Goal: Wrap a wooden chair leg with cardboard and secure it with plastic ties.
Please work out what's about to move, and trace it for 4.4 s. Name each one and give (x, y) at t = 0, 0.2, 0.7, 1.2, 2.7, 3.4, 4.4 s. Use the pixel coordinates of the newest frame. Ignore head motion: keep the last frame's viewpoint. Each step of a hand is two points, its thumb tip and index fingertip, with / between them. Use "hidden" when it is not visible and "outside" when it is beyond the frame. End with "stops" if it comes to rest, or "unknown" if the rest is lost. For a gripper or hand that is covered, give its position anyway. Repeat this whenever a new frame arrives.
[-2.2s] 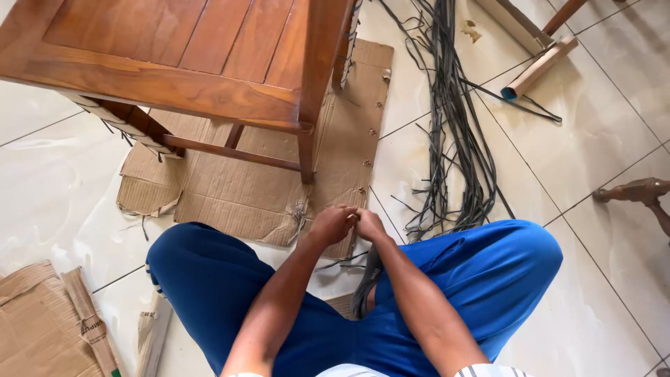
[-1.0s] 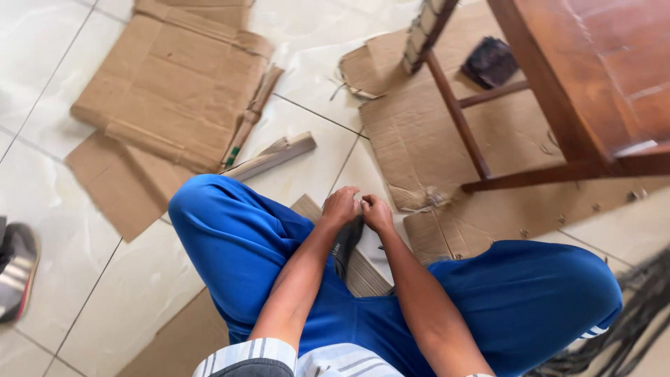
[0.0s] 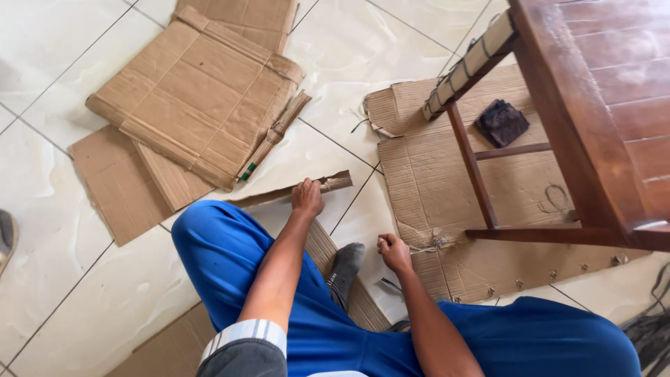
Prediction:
folded cardboard strip: (289, 193) (324, 198) (478, 241) (602, 288) (595, 257) (592, 250) (563, 250)
left hand: (322, 199)/(317, 190) (353, 191)/(354, 192) (469, 235)/(480, 232) (544, 256)/(555, 247) (576, 264)/(554, 230) (562, 247)/(553, 224) (541, 261)/(544, 225)
right hand: (379, 241)/(378, 238) (388, 223)/(389, 218) (496, 226)/(482, 210) (607, 292)/(581, 289) (558, 257)/(592, 254) (555, 249)/(584, 247) (526, 254)/(560, 250)

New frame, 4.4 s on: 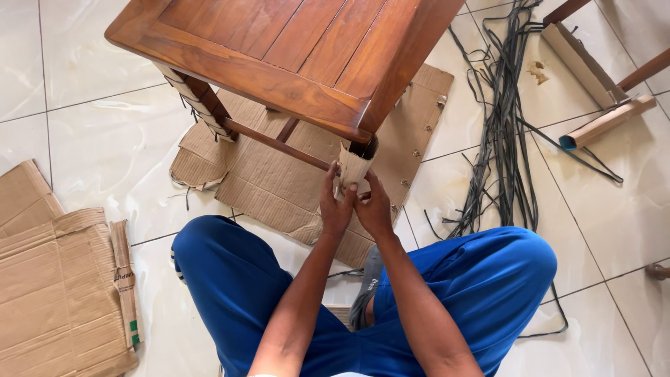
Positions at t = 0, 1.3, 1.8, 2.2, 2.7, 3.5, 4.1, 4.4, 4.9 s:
left hand: (359, 187)/(336, 163) (351, 187)/(342, 176) (339, 186)/(338, 175) (339, 180)/(346, 189) (333, 181)/(339, 180) (380, 244)/(378, 248) (393, 240)/(391, 236) (396, 250)/(395, 245) (394, 250)/(393, 246)
right hand: (350, 190)/(365, 165) (348, 192)/(363, 175) (344, 195)/(367, 172) (349, 196)/(366, 181) (352, 196)/(377, 168) (422, 236)/(421, 228) (406, 234)/(403, 226) (442, 235)/(441, 233) (430, 241)/(427, 227)

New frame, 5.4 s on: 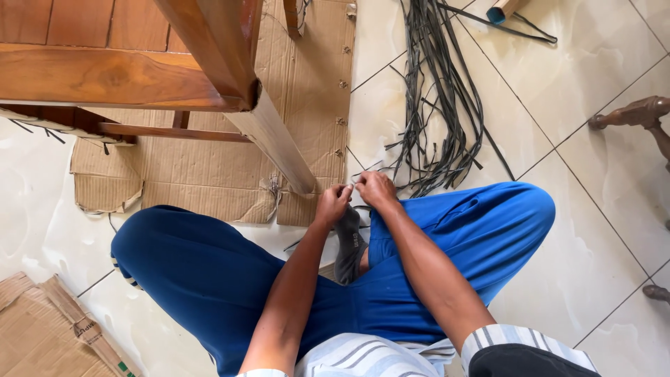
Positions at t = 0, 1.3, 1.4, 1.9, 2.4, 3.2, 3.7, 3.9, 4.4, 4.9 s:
folded cardboard strip: (276, 142) (258, 138) (251, 135) (249, 121) (256, 122) (252, 124) (252, 133) (251, 140) (252, 141) (247, 138)
black plastic tie: (364, 172) (280, 117) (270, 108) (267, 91) (271, 103) (265, 113) (277, 116) (272, 116) (269, 119) (249, 133)
left hand: (351, 189)/(351, 191) (259, 140)/(214, 132) (252, 136)/(222, 121) (252, 129)/(213, 103) (281, 124)/(251, 97) (278, 131)/(261, 102) (270, 145)/(244, 102) (232, 127)/(219, 97) (229, 136)/(225, 136) (240, 145)/(244, 146)
right hand: (359, 186)/(360, 188) (267, 148)/(273, 120) (259, 141)/(260, 121) (251, 130)/(263, 115) (263, 134)/(265, 106) (272, 116)/(250, 108) (239, 140)/(248, 95) (236, 136)/(246, 97) (244, 133)/(251, 90) (247, 132)/(258, 96)

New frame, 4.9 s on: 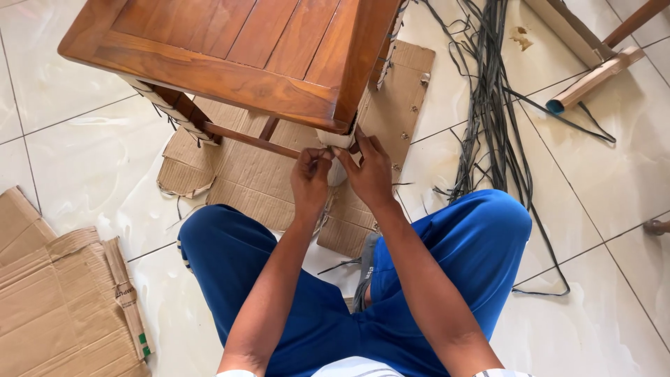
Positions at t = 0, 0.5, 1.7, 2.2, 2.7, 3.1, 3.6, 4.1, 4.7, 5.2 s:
folded cardboard strip: (336, 152) (320, 153) stops
black plastic tie: (337, 149) (334, 161) (327, 162) (322, 159) (309, 148) (310, 158) (308, 156) (315, 153) (326, 151) (327, 158)
left hand: (326, 156)/(329, 158) (333, 162)/(334, 166) (313, 165)/(315, 168) (311, 164)/(314, 167) (307, 170)/(311, 172) (305, 167)/(307, 171) (311, 158)/(313, 163) (312, 159)/(321, 161) (329, 157)/(329, 160) (329, 169)/(328, 167)
right hand: (337, 148)/(353, 123) (342, 163)/(340, 163) (330, 172)/(332, 171) (330, 170)/(325, 162) (307, 165)/(302, 146) (319, 174)/(311, 157) (337, 175)/(327, 167) (334, 164)/(331, 164) stops

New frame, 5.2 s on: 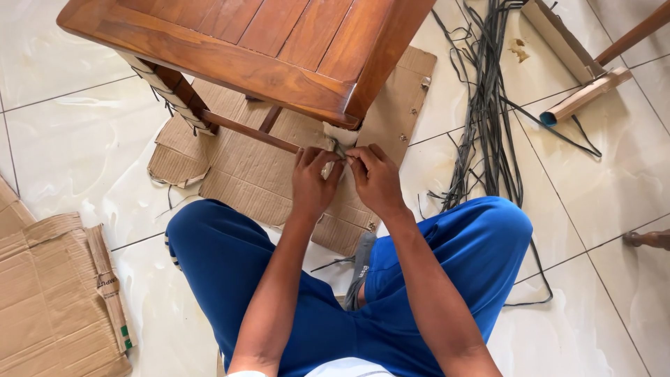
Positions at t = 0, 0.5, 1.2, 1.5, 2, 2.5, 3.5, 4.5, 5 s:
left hand: (340, 162)/(340, 160) (321, 156)/(317, 164) (338, 182)/(337, 186) (339, 172)/(339, 176) (334, 160)/(347, 150) (338, 152)/(341, 148) (339, 153)/(342, 150) (342, 154)/(342, 160) (330, 142)/(333, 147)
right hand: (351, 158)/(346, 154) (365, 154)/(358, 151) (350, 159)/(346, 153) (349, 163)/(341, 155) (347, 157)/(347, 158) (350, 154)/(354, 155) (353, 152)/(348, 152) (347, 161)/(343, 156) (365, 155)/(361, 154)

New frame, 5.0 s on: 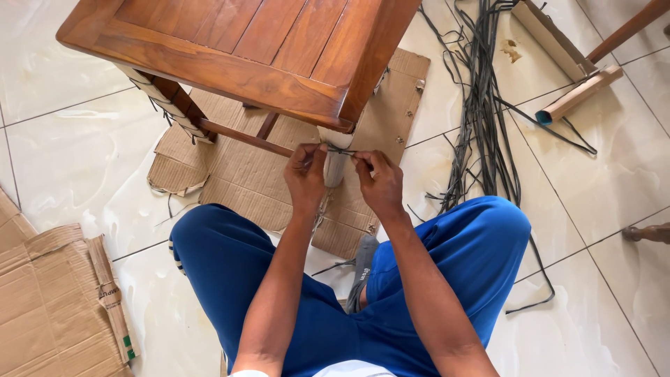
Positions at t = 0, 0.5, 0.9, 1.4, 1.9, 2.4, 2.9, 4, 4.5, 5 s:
bundle of black plastic ties: (482, 105) (482, 105) (482, 105) (482, 105) (482, 105) (482, 105) (489, 174) (467, 165) stops
black plastic tie: hidden hidden hidden hidden hidden hidden hidden hidden (435, 177) (380, 204)
left hand: (324, 146)/(327, 151) (323, 143)/(325, 150) (323, 154)/(336, 161) (357, 227)/(355, 226) (346, 244)/(345, 244) (353, 221)/(357, 206) (366, 223)/(368, 215) (364, 225)/(366, 219) (366, 216)/(368, 210) (368, 208)/(370, 210)
right hand: (358, 158)/(355, 156) (364, 152)/(364, 152) (376, 157)/(376, 155) (385, 195)/(384, 193) (383, 211)/(382, 209) (412, 212)/(421, 206) (433, 223)/(437, 222) (420, 189)/(418, 182) (422, 191)/(422, 186) (368, 222)/(366, 219)

